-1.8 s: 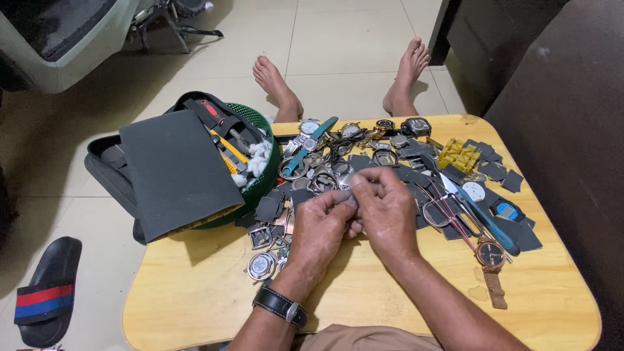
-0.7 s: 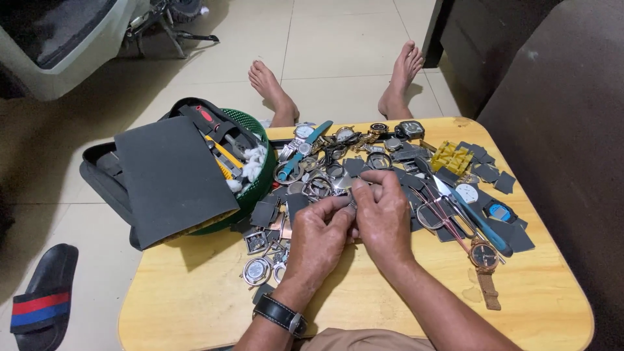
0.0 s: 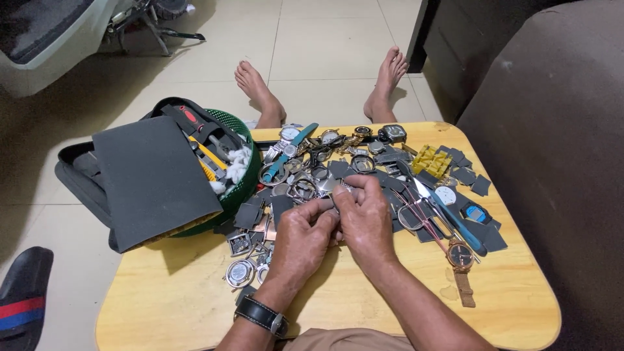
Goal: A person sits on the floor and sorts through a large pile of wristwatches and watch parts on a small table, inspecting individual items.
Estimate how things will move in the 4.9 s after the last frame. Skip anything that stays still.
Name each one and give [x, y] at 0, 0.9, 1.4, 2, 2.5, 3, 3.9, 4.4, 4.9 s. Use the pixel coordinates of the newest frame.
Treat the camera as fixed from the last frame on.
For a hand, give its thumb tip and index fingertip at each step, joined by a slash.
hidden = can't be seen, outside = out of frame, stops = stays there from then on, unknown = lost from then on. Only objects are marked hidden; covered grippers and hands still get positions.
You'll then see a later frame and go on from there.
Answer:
silver metal-band wristwatch: [332, 209] [335, 211] [336, 209] [334, 210] [334, 210] [335, 211] [334, 224] [334, 212] [341, 224]
left hand: [333, 216]/[343, 209] [332, 216]/[342, 206] [334, 219]/[344, 211] [332, 218]/[344, 211] [331, 217]/[342, 212] [334, 218]/[344, 211] [328, 230]/[320, 185] [337, 227]/[326, 191] [349, 229]/[345, 218]

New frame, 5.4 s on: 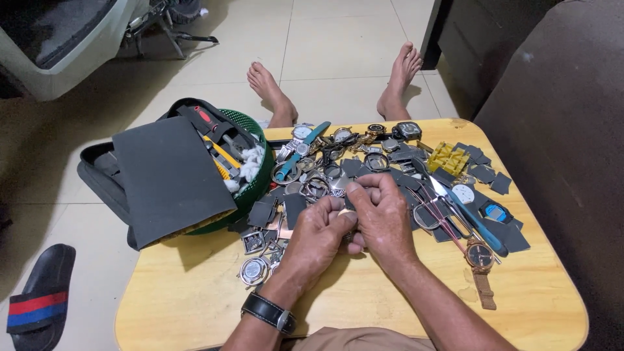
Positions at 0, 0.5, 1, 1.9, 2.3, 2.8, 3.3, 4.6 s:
left hand: [353, 218]/[356, 212] [351, 219]/[357, 206] [349, 222]/[358, 211] [351, 217]/[357, 217] [350, 224]/[355, 215] [351, 224]/[355, 202] [347, 229]/[358, 207] [347, 224]/[354, 201]
right hand: [349, 189]/[357, 187] [350, 188]/[362, 181] [349, 185]/[367, 176] [352, 186]/[354, 183] [347, 185]/[355, 183] [340, 191]/[351, 180] [356, 184]/[361, 179] [352, 186]/[359, 181]

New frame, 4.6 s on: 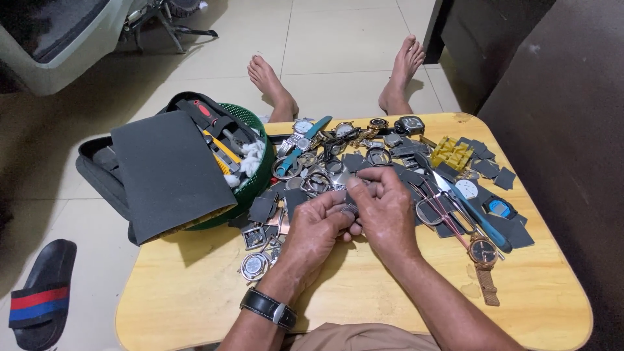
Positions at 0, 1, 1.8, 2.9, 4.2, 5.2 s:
left hand: [349, 219]/[356, 197] [342, 206]/[352, 196] [341, 201]/[350, 196] [349, 216]/[352, 201] [347, 212]/[357, 202] [346, 209]/[354, 202]

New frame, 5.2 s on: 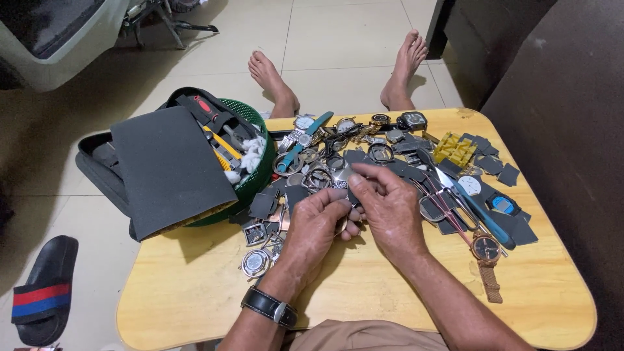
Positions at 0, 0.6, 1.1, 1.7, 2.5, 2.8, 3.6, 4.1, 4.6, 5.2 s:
silver metal-band wristwatch: [345, 208] [345, 204] [357, 205] [358, 205] [358, 201] [355, 203] [349, 207] [342, 200] [353, 200] [354, 200]
left hand: [346, 205]/[355, 198] [345, 201]/[354, 199] [347, 206]/[357, 208] [349, 203]/[355, 210] [353, 206]/[364, 206] [357, 208]/[361, 211] [341, 203]/[354, 196] [333, 194]/[350, 201] [349, 206]/[358, 202] [345, 206]/[358, 199]
right hand: [354, 180]/[357, 168] [357, 182]/[367, 167] [361, 178]/[365, 170] [362, 173]/[368, 171] [364, 173]/[367, 171] [361, 176]/[358, 165] [360, 180]/[357, 171] [347, 187]/[346, 180] [357, 186]/[358, 174] [353, 186]/[361, 172]

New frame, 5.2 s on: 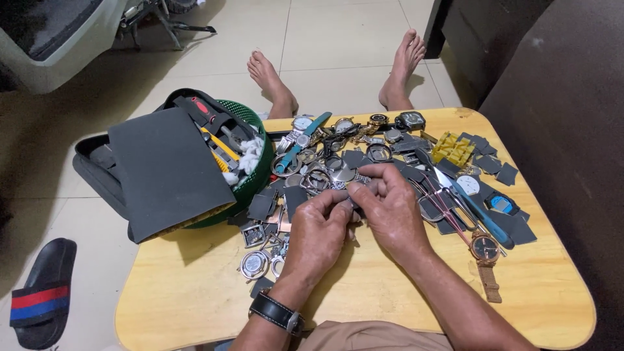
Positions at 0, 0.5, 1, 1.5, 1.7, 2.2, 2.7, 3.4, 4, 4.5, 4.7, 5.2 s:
small dark sandpaper piece: [352, 198] [358, 193] [355, 196] [353, 199] [362, 189] [357, 191] hidden hidden [357, 192] [364, 186] [360, 187] hidden
left hand: [345, 207]/[358, 200] [349, 207]/[354, 196] [351, 209]/[361, 210] [346, 209]/[358, 204] [352, 212]/[362, 207] [350, 214]/[359, 204] [344, 215]/[339, 185] [347, 223]/[338, 181] [349, 228]/[340, 184] [368, 220]/[355, 193] [349, 204]/[356, 208] [344, 207]/[357, 186]
right hand: [352, 187]/[360, 173] [359, 180]/[366, 171] [357, 183]/[371, 165] [351, 187]/[359, 169] [365, 177]/[371, 169] [359, 181]/[366, 169] [345, 193]/[357, 173] [344, 196]/[359, 174] [359, 183]/[366, 168] [369, 174]/[375, 167] [365, 173]/[372, 167] [342, 189]/[350, 171]

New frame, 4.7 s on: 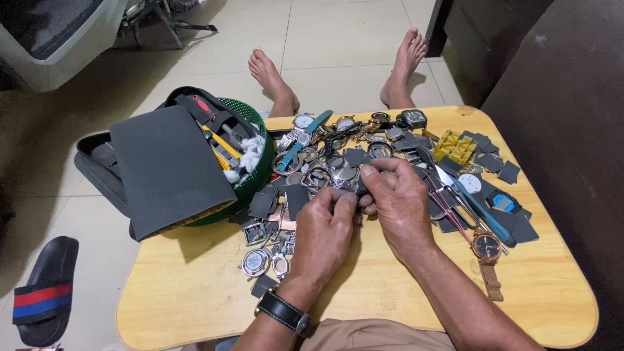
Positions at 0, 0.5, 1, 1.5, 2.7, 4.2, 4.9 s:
silver metal-band wristwatch: [357, 203] [347, 206] [345, 207] [353, 208] [347, 198] [356, 203] [354, 197]
left hand: [349, 200]/[356, 204] [345, 202]/[357, 182] [347, 210]/[353, 189] [351, 212]/[346, 181] [349, 201]/[352, 180] [364, 203]/[363, 207] [365, 207]/[368, 219]
right hand: [365, 169]/[372, 163] [342, 185]/[351, 167] [346, 187]/[354, 169] [356, 176]/[363, 173] [348, 184]/[349, 174] [364, 164]/[372, 159] [354, 171]/[364, 165]

